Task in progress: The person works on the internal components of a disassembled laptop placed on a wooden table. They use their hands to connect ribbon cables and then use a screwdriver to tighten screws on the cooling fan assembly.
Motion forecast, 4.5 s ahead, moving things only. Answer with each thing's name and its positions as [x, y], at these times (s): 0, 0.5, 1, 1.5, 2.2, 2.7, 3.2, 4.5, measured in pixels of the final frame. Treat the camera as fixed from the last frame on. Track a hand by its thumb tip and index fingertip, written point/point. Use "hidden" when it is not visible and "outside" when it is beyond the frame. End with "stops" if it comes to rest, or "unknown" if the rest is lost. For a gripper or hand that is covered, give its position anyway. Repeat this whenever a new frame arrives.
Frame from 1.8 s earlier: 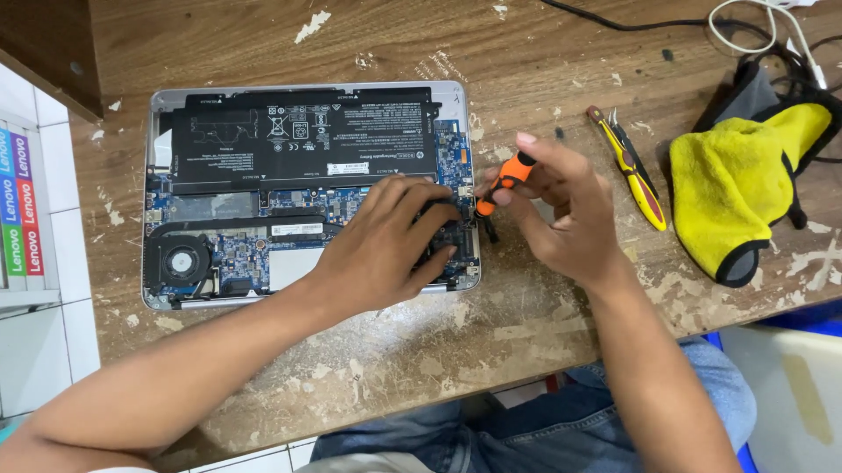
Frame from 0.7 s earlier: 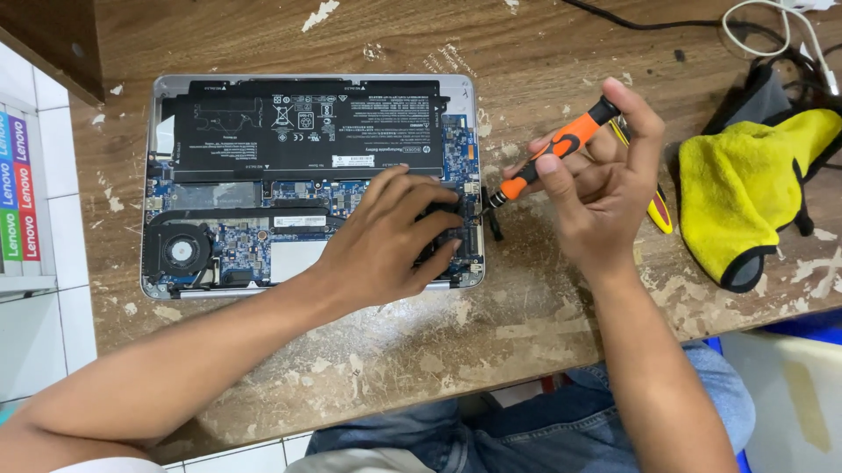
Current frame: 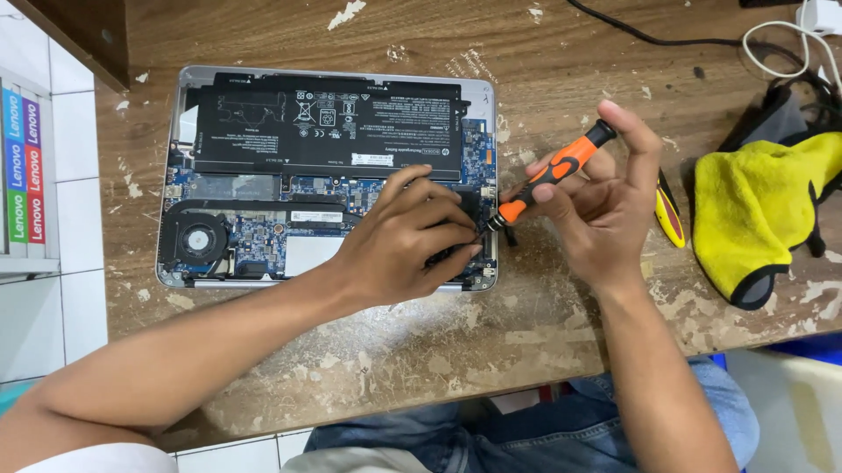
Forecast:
orange and black screwdriver: [553, 172] [556, 175] [531, 192] [498, 193] [432, 156] [429, 151] [430, 151] [444, 157]
small black ribbon cable: [509, 234] [509, 234] hidden hidden hidden [506, 229] [510, 241] [521, 210]
left hand: [477, 250]/[473, 245] [478, 248]/[474, 242] [480, 261]/[472, 230] [468, 235]/[474, 212] [453, 205]/[458, 189] [448, 205]/[451, 190] [450, 206]/[453, 188] [452, 209]/[449, 196]
right hand: [539, 186]/[605, 115] [529, 203]/[603, 133] [500, 227]/[567, 146] [501, 218]/[551, 125] [508, 238]/[499, 170] [514, 245]/[500, 203] [503, 276]/[503, 224] [495, 221]/[497, 214]

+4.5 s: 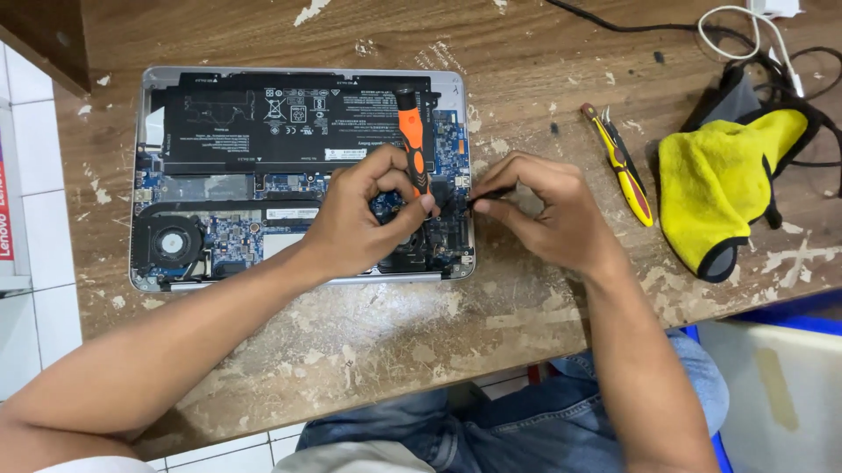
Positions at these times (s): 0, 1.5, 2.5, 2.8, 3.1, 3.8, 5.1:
orange and black screwdriver: [416, 147] [417, 149] [416, 148] [416, 146] [416, 146] [396, 155] [379, 161]
small black ribbon cable: [492, 194] [476, 198] [478, 189] [474, 200] [478, 196] [501, 166] hidden
left hand: [427, 197]/[423, 185] [427, 197]/[424, 188] [431, 199]/[427, 188] [429, 199]/[425, 187] [431, 197]/[428, 185] [430, 187]/[429, 168] [426, 178]/[415, 173]
right hand: [470, 208]/[471, 201] [463, 209]/[460, 205] [459, 205]/[461, 199] [460, 215]/[462, 208] [465, 208]/[471, 205] [484, 176]/[481, 166] [459, 209]/[471, 207]

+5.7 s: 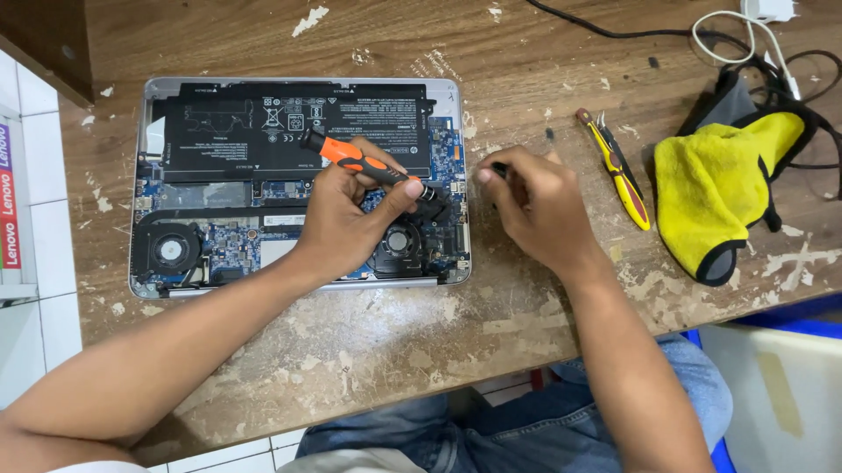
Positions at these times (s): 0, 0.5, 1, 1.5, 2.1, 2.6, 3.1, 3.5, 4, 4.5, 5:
orange and black screwdriver: [368, 166] [369, 168] [372, 173] [374, 177] [401, 189] [456, 170] [516, 151] [518, 142] [509, 162] [498, 173] [486, 189]
small black ribbon cable: [499, 171] [493, 217] [484, 220] hidden hidden [499, 215] stops
left hand: [417, 185]/[408, 172] [419, 188]/[410, 178] [421, 191]/[409, 182] [427, 198]/[415, 185] [439, 219]/[439, 205] [445, 249]/[463, 187] [441, 238]/[450, 213] [445, 243]/[450, 228] stops
right hand: [479, 174]/[478, 173] [457, 213]/[458, 207] [451, 223]/[455, 222] [447, 235]/[451, 215] [434, 234]/[434, 207] [452, 209]/[460, 183] [490, 178]/[502, 146] [497, 176]/[595, 94] [481, 194]/[538, 127] [475, 202]/[518, 148] [478, 217]/[502, 176]

